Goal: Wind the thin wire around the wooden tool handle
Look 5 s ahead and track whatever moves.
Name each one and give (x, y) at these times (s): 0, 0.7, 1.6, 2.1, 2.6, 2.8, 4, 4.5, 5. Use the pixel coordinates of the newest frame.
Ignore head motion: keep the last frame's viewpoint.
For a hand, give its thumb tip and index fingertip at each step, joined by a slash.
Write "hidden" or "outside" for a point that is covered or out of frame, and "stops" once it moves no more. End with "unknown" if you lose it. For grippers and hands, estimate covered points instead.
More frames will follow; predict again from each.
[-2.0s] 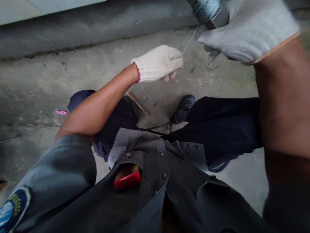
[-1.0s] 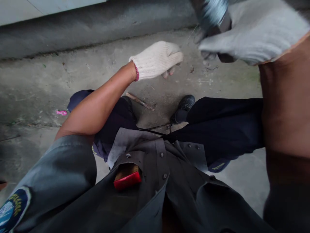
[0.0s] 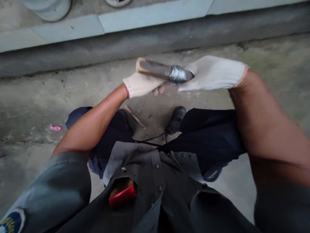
wooden tool handle with wire coil: (177, 74) (165, 82) (167, 53) (168, 86) (176, 87) (187, 45) (189, 43) (175, 82) (189, 67)
thin metal wire: hidden hidden (164, 66) hidden hidden hidden (173, 59) hidden hidden
left hand: (170, 77)/(166, 89) (159, 87)/(152, 95) (166, 78)/(163, 87) (162, 86)/(157, 93) (168, 82)/(164, 88) (169, 75)/(168, 83) (171, 75)/(169, 84) unknown
right hand: (179, 80)/(189, 81) (174, 85)/(173, 86) (177, 62)/(178, 64) (179, 80)/(178, 82) (182, 95)/(185, 92) (181, 72)/(186, 71) (180, 69)/(178, 70) (194, 81)/(194, 82) (177, 80)/(186, 76)

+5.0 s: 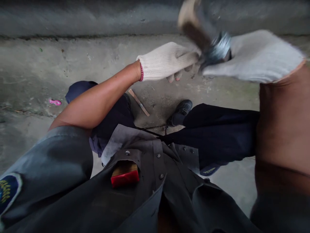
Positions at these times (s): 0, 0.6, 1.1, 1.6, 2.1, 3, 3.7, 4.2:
wooden tool handle with wire coil: (217, 49) (187, 80) (234, 32) (192, 67) (223, 38) hidden (188, 73) (213, 35)
left hand: (200, 59)/(188, 72) (178, 76)/(169, 84) (196, 56)/(189, 71) unknown
right hand: (198, 64)/(209, 62) (204, 78)/(206, 83) (205, 63)/(211, 57) (209, 70)/(210, 70) (203, 61)/(204, 53) unknown

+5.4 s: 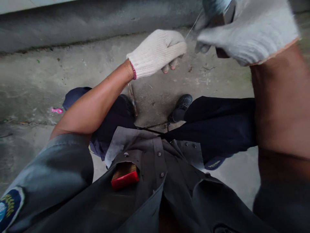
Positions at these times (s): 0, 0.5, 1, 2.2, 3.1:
wooden tool handle with wire coil: (217, 8) (179, 69) (211, 17) (208, 48) (180, 76)
right hand: (198, 40)/(206, 39) (201, 67)/(201, 69) (194, 52)/(201, 53) (194, 70)/(192, 63) (193, 81)/(195, 79)

